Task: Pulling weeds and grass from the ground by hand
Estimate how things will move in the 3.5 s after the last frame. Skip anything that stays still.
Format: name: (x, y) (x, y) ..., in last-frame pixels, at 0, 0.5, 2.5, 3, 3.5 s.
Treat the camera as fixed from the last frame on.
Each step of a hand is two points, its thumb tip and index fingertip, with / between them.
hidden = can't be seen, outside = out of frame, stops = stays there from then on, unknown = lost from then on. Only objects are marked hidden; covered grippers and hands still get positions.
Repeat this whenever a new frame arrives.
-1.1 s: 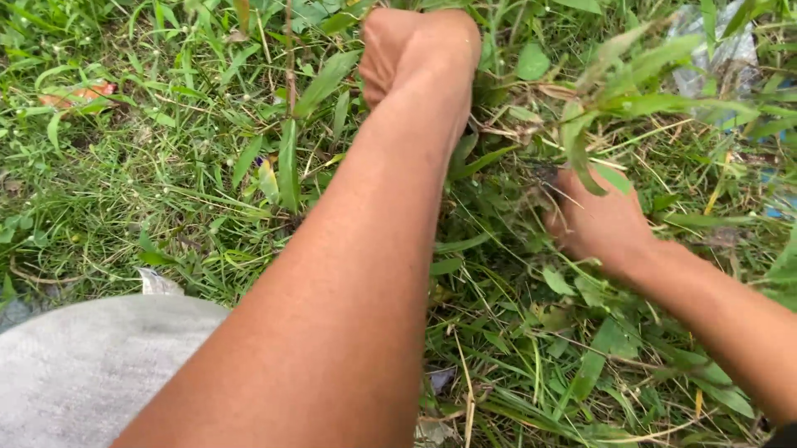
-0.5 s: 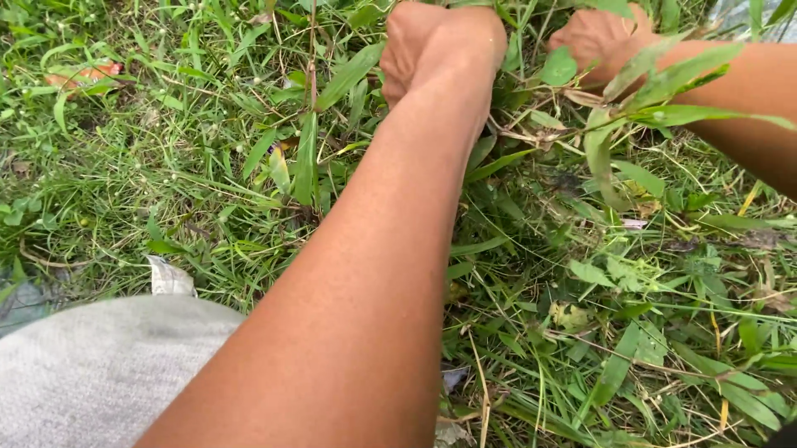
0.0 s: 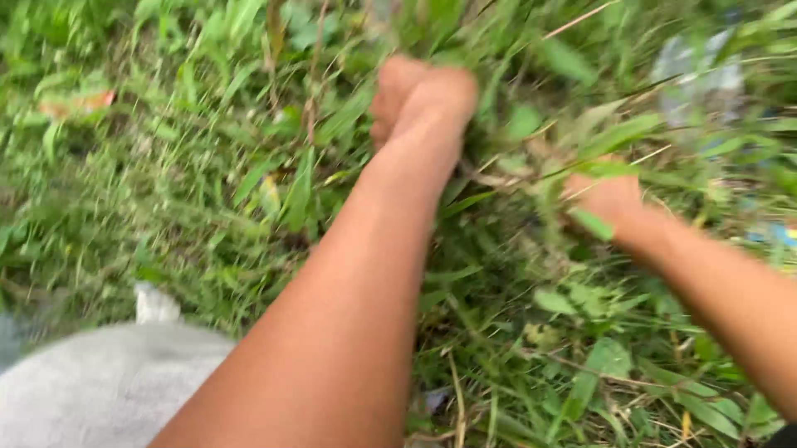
bunch of leafy green weeds and grass: (458, 60) (460, 49) (457, 40) (470, 42) (467, 48)
left hand: (443, 103)/(421, 109) (454, 92)/(434, 99) (461, 83)/(444, 87) (474, 86)/(454, 90) (465, 90)/(444, 94)
right hand: (577, 182)/(589, 197) (551, 161)/(547, 155) (638, 97)/(626, 96) (578, 177)/(580, 159) (559, 93)/(580, 85)

